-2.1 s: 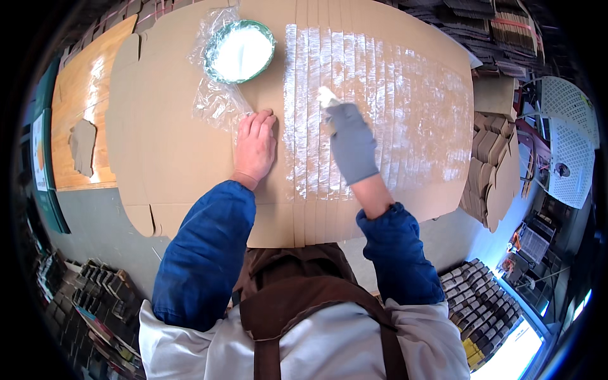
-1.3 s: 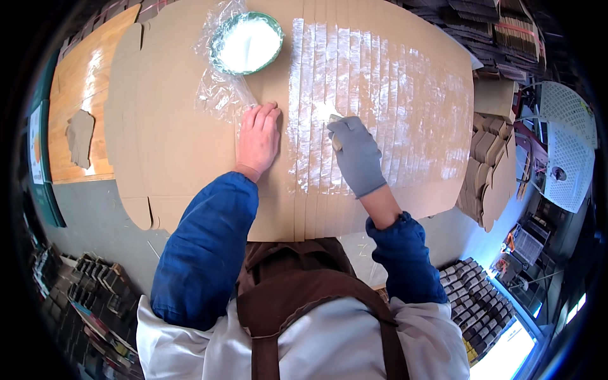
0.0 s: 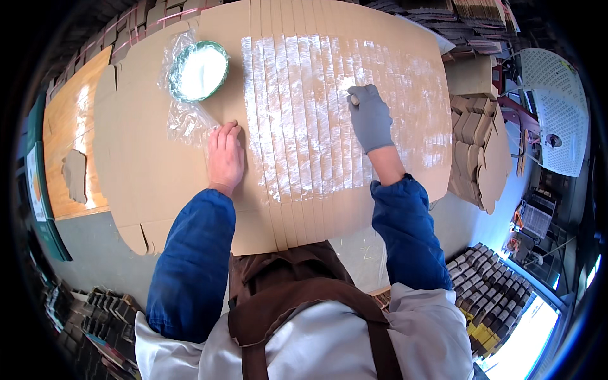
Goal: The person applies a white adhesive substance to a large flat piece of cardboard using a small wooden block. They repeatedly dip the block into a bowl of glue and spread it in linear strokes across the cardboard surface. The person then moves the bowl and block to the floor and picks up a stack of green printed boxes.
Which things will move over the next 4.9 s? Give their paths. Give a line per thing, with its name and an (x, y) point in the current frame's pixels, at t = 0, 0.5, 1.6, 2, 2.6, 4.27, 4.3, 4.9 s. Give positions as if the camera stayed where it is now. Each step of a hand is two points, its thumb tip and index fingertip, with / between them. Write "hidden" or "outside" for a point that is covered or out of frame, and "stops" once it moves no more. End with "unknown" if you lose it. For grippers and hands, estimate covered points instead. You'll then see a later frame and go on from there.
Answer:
wooden-handled glue brush: (351, 91) (347, 70) (356, 56) (352, 47) (383, 44) (290, 35) (291, 36) (284, 32)
left hand: (237, 147)/(239, 130) (237, 145)/(240, 128) (240, 148)/(241, 130) (237, 150)/(239, 132) (237, 148)/(240, 130) (245, 149)/(245, 130) (247, 149)/(247, 130) (251, 150)/(248, 129)
right hand: (348, 107)/(345, 100) (348, 77)/(346, 71) (357, 61)/(358, 57) (352, 48)/(355, 46) (380, 38)/(385, 41) (297, 29)/(306, 29) (293, 30)/(303, 30) (280, 28)/(291, 30)

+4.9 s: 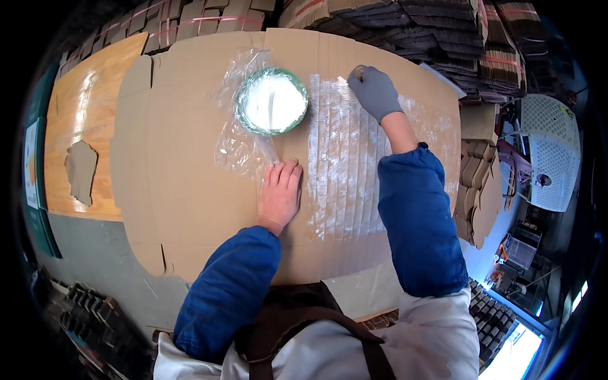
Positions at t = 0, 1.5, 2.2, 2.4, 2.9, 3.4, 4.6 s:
wooden-handled glue brush: (351, 80) (400, 112) (395, 99) (388, 133) (373, 199) (380, 207) (361, 237)
left hand: (297, 187)/(299, 168) (287, 182)/(293, 165) (288, 183)/(294, 165) (282, 180)/(290, 164) (285, 177)/(292, 161) stops
right hand: (349, 75)/(356, 79) (394, 117)/(393, 114) (403, 98)/(403, 99) (388, 136)/(386, 134) (369, 208)/(370, 206) (373, 218)/(374, 214) (354, 260)/(346, 249)

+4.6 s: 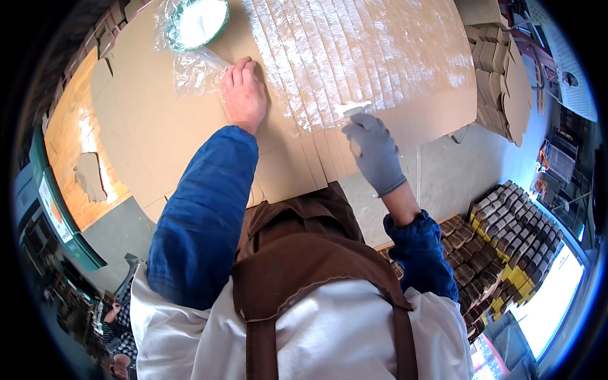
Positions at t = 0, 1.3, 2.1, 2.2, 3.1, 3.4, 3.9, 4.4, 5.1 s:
wooden-handled glue brush: (353, 116) (332, 59) (345, 45) (352, 48) (363, 98) (352, 92) (396, 80) (395, 46) (394, 14)
left hand: (253, 78)/(253, 62) (249, 83)/(250, 64) (251, 82)/(252, 63) (248, 83)/(248, 65) (249, 80)/(249, 64) (247, 81)/(247, 65) (246, 82)/(247, 64) (243, 87)/(244, 69) (245, 88)/(245, 68)
right hand: (353, 145)/(338, 134) (335, 70)/(336, 65) (346, 39)/(347, 40) (345, 50)/(345, 52) (370, 101)/(371, 98) (358, 102)/(360, 98) (397, 87)/(396, 83) (389, 56)/(389, 52) (399, 12)/(395, 11)

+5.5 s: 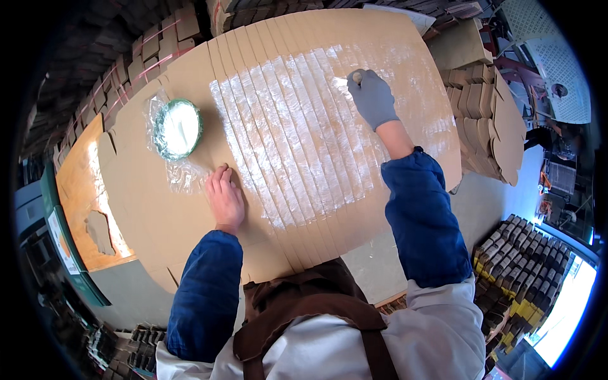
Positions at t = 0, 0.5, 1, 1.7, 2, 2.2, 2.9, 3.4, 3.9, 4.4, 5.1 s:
wooden-handled glue brush: (348, 82) (333, 49) (353, 79) (401, 184) (395, 185) (376, 195) (395, 156) (395, 110) (397, 170) (369, 226) (362, 229)
left hand: (231, 186)/(230, 169) (232, 187)/(230, 169) (226, 185)/(224, 169) (227, 180)/(226, 164) (227, 177)/(227, 162) (223, 179)/(222, 163) (220, 182)/(220, 166) (222, 182)/(222, 167) (225, 178)/(224, 164) (230, 173)/(229, 159) (231, 171)/(229, 156)
right hand: (347, 77)/(352, 77) (331, 41)/(336, 41) (358, 66)/(360, 65) (393, 198)/(393, 193) (392, 196)/(390, 192) (381, 204)/(378, 199) (389, 177)/(386, 166) (391, 117)/(392, 111) (399, 177)/(400, 169) (362, 232)/(362, 224) (340, 228)/(319, 216)

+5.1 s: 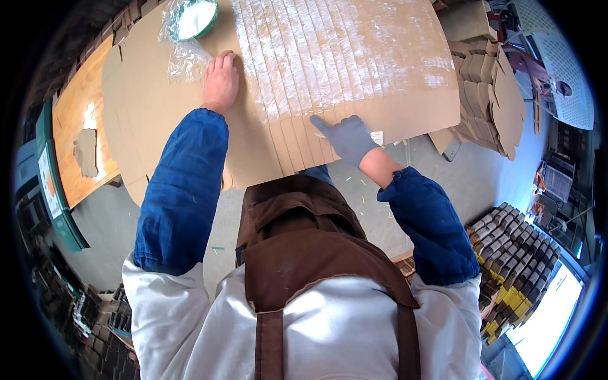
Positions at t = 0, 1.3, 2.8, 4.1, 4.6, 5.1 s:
green plastic-lined glue bowl: (194, 18) (194, 18) (181, 25) (402, 126) (381, 75) (378, 77)
wooden-handled glue brush: (359, 138) (354, 127) (479, 172) (422, 193) (403, 148) (398, 147)
left hand: (232, 68)/(233, 53) (233, 68)/(234, 54) (161, 36)/(167, 32) (391, 121)/(390, 119) (371, 75)/(370, 73) (369, 75)/(367, 74)
right hand: (336, 135)/(315, 119) (329, 126)/(316, 116) (485, 170)/(479, 172) (430, 198)/(425, 195) (409, 154)/(406, 152) (404, 152)/(401, 151)

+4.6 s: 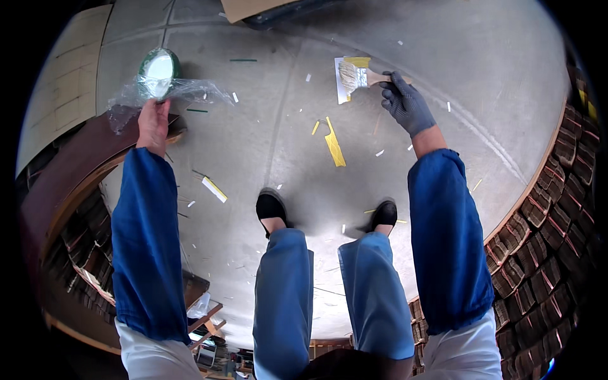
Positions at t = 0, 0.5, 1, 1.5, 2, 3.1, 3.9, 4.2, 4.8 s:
wooden-handled glue brush: (369, 77) (363, 76) (362, 76) (372, 78) (384, 77) (379, 67) (248, 46) (246, 48) (239, 47)
yellow and white paper scrap: (344, 78) (344, 78) (344, 78) (348, 75) (356, 69) (352, 68) (224, 55) (221, 57) (224, 54)
left hand: (156, 98)/(158, 95) (159, 101)/(163, 96) (327, 113)/(320, 109) (355, 103)/(351, 100) (354, 98)/(352, 94) (355, 96)/(353, 91) (227, 79)/(224, 75) (223, 82)/(215, 79) (240, 84)/(233, 74)
right hand: (396, 74)/(386, 75) (387, 73)/(380, 77) (386, 73)/(381, 76) (394, 74)/(388, 78) (411, 81)/(403, 83) (401, 67)/(398, 72) (265, 35)/(263, 39) (269, 40)/(267, 41) (269, 40)/(270, 44)

